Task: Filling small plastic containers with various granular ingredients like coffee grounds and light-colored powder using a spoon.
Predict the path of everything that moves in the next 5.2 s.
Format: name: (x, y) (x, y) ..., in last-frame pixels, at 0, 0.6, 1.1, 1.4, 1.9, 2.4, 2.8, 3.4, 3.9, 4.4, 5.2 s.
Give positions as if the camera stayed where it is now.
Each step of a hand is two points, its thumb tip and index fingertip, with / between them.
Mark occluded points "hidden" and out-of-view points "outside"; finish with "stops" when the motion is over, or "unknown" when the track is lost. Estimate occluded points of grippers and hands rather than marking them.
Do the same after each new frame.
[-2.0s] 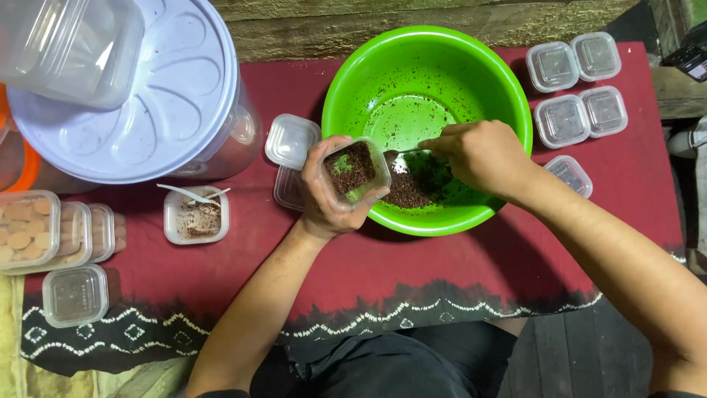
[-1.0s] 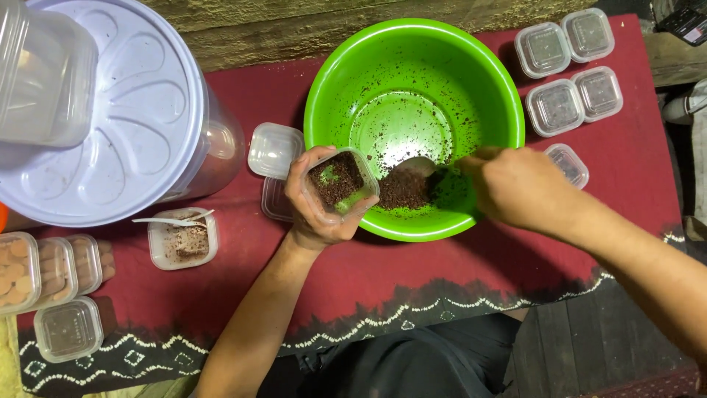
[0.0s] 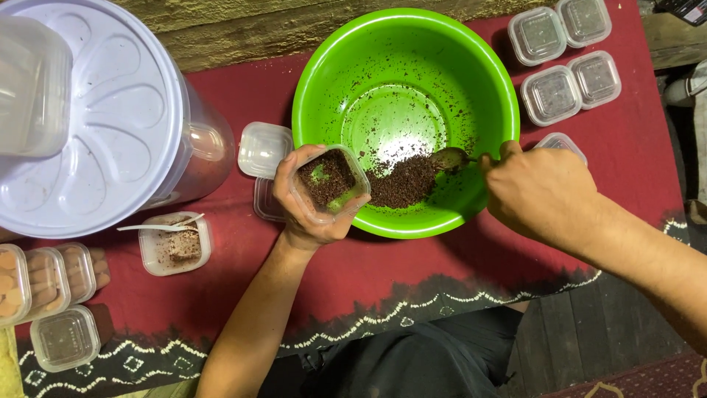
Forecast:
small clear plastic container with dark grounds: (330, 182) (330, 183) (329, 183) (330, 183) (348, 189) (393, 229) (385, 291) (385, 289) (385, 287) stops
metal spoon: (473, 160) (417, 165) (439, 152) (421, 175) (450, 160) (440, 241) (433, 283) (406, 293) (409, 299) (403, 292) (405, 292)
left hand: (364, 194)/(293, 155) (366, 191)/(289, 154) (366, 193)/(287, 157) (365, 191)/(289, 157) (380, 203)/(309, 156) (426, 256)/(365, 195) (418, 295)/(357, 272) (406, 290)/(362, 269) (414, 294)/(358, 268) (404, 293)/(362, 263) (405, 289)/(364, 264)
right hand: (490, 164)/(516, 190) (457, 193)/(435, 164) (490, 179)/(462, 153) (458, 198)/(453, 189) (497, 172)/(459, 154) (508, 234)/(448, 210) (511, 292)/(445, 282) (439, 316)/(407, 290) (463, 324)/(411, 299) (437, 323)/(405, 291) (442, 319)/(406, 292)

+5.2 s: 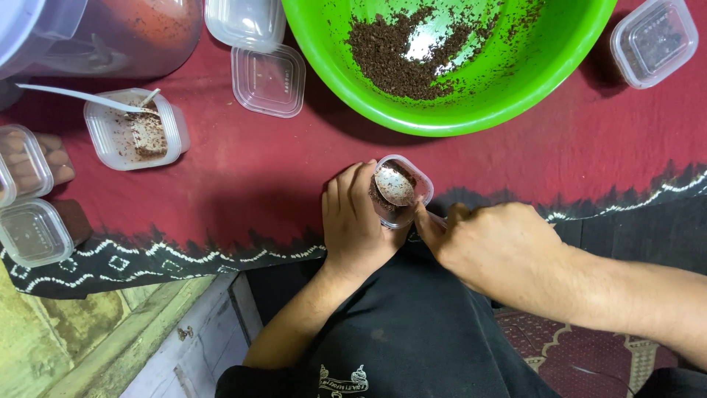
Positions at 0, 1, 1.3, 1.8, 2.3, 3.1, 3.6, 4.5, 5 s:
small clear plastic container with dark grounds: (399, 191) (391, 199) (389, 200) (390, 196) (391, 198) (391, 200) (393, 205) (390, 207) (389, 211)
metal spoon: (418, 203) (417, 191) (411, 188) (406, 188) (413, 190) (409, 198) (410, 198) (410, 198) (413, 205)
left hand: (419, 199)/(370, 167) (395, 217)/(375, 159) (385, 215)/(376, 159) (408, 215)/(358, 165) (398, 217)/(369, 163) (392, 225)/(373, 166) (371, 227)/(382, 169) (395, 227)/(365, 181) (402, 236)/(368, 178)
right hand: (457, 235)/(418, 203) (470, 212)/(425, 186) (453, 208)/(442, 201) (459, 206)/(416, 182) (470, 209)/(418, 184) (457, 198)/(411, 178) (464, 205)/(429, 196) (450, 201)/(445, 200) (467, 209)/(412, 193)

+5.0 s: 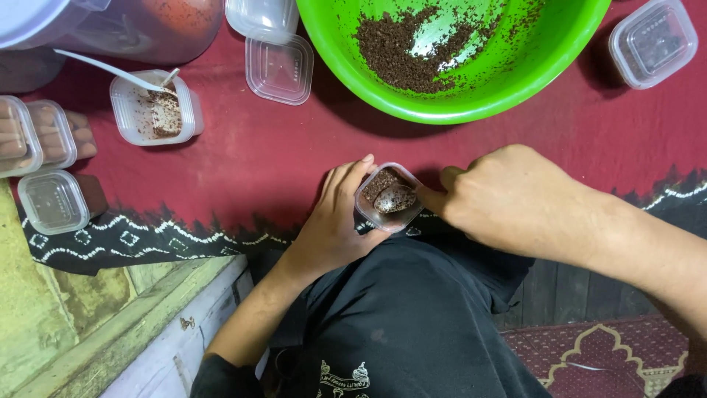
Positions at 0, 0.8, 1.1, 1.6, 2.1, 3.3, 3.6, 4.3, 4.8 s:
small clear plastic container with dark grounds: (389, 197) (388, 197) (386, 197) (383, 199) (376, 192) (380, 193) (377, 196) (367, 194) (365, 191)
metal spoon: (412, 192) (404, 194) (403, 190) (398, 194) (402, 190) (400, 188) (394, 194) (387, 191) (385, 186)
left hand: (401, 223)/(369, 162) (383, 221)/(358, 153) (360, 220)/(377, 157) (392, 219)/(358, 172) (387, 215)/(348, 170) (368, 217)/(367, 166) (402, 211)/(351, 161) (387, 217)/(335, 164) (382, 227)/(349, 159)
right hand: (465, 198)/(412, 181) (440, 196)/(448, 201) (447, 197)/(425, 186) (438, 202)/(428, 197) (453, 202)/(417, 187) (453, 187)/(413, 180) (443, 194)/(411, 187) (427, 197)/(424, 199) (422, 201)/(416, 203)

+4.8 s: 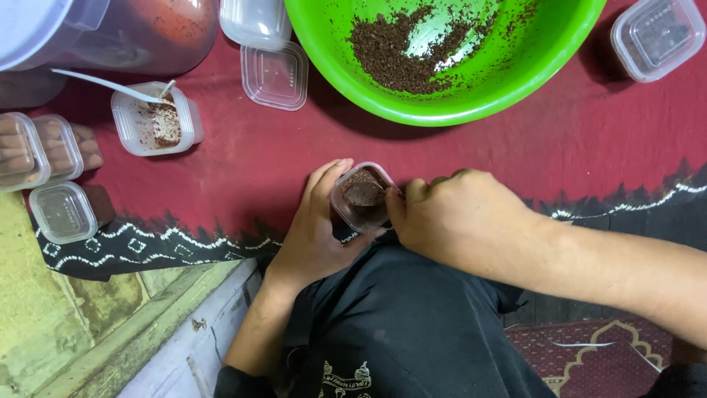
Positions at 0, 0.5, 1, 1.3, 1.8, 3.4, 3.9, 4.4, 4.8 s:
small clear plastic container with dark grounds: (363, 196) (367, 194) (372, 190) (385, 181) (393, 177) (366, 119) (384, 175) (367, 160) (357, 171)
metal spoon: (383, 190) (386, 193) (392, 191) (403, 193) (418, 191) hidden (410, 199) (409, 175) (422, 159)
left hand: (381, 231)/(346, 164) (352, 213)/(356, 167) (365, 211)/(354, 158) (386, 210)/(355, 152) (395, 204)/(365, 150) (342, 120)/(344, 103) (391, 198)/(348, 147) (376, 182)/(331, 152) (373, 182)/(315, 173)
right hand: (420, 205)/(415, 207) (424, 209)/(418, 212) (451, 214)/(393, 190) (428, 228)/(403, 195) (433, 204)/(422, 197) unknown

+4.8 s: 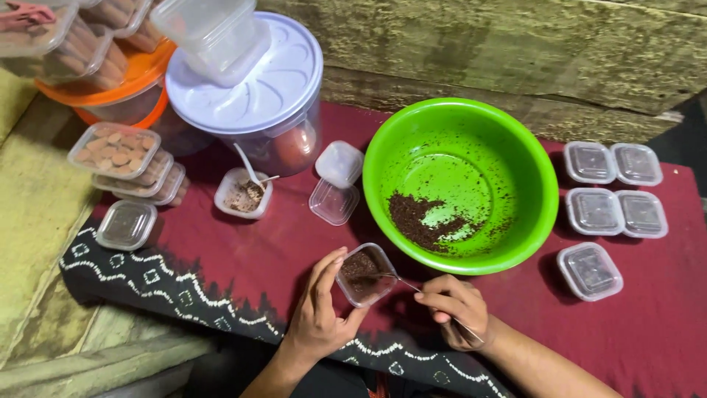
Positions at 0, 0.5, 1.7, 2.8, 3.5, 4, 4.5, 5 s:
small clear plastic container with dark grounds: (366, 275) (354, 222) (410, 152) (425, 182) (418, 208) (423, 215) stops
metal spoon: (413, 287) (495, 192) (502, 184) (464, 194) (458, 232) (463, 229) (472, 227) (465, 236)
left hand: (372, 292)/(339, 260) (367, 253)/(314, 201) (413, 179)/(386, 129) (426, 210)/(400, 159) (427, 242)/(388, 190) (431, 245)/(393, 196) stops
right hand: (439, 317)/(419, 297) (533, 196)/(519, 189) (526, 176)/(513, 178) (472, 208)/(478, 198) (500, 275)/(494, 261) (488, 269)/(496, 265) (506, 266)/(509, 264) (492, 274)/(500, 270)

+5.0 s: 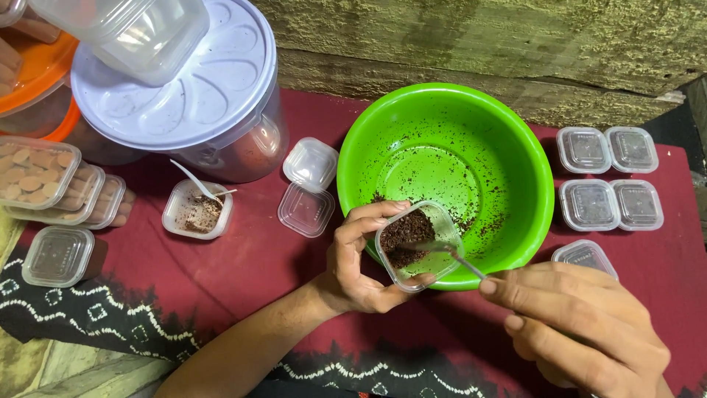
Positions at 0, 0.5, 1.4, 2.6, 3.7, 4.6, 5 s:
small clear plastic container with dark grounds: (419, 244) (354, 179) (342, 199) (120, 323) (321, 242) (370, 165) (378, 185)
metal spoon: (466, 263) (532, 170) (486, 233) (449, 196) stops
white plastic spoon: (198, 182) (198, 182) (198, 182) (201, 190) (531, 146) (525, 112) (489, 118)
left hand: (426, 279)/(383, 223) (374, 217)/(315, 167) (356, 244)/(301, 168) (149, 347)/(77, 311) (327, 281)/(283, 211) (385, 199)/(340, 137) (382, 218)/(347, 158)
right hand: (505, 322)/(514, 317) (566, 179)/(560, 177) (500, 227)/(531, 196) (233, 206)/(200, 177) (551, 174)/(552, 131) (521, 98)/(534, 86) (483, 119)/(501, 78)

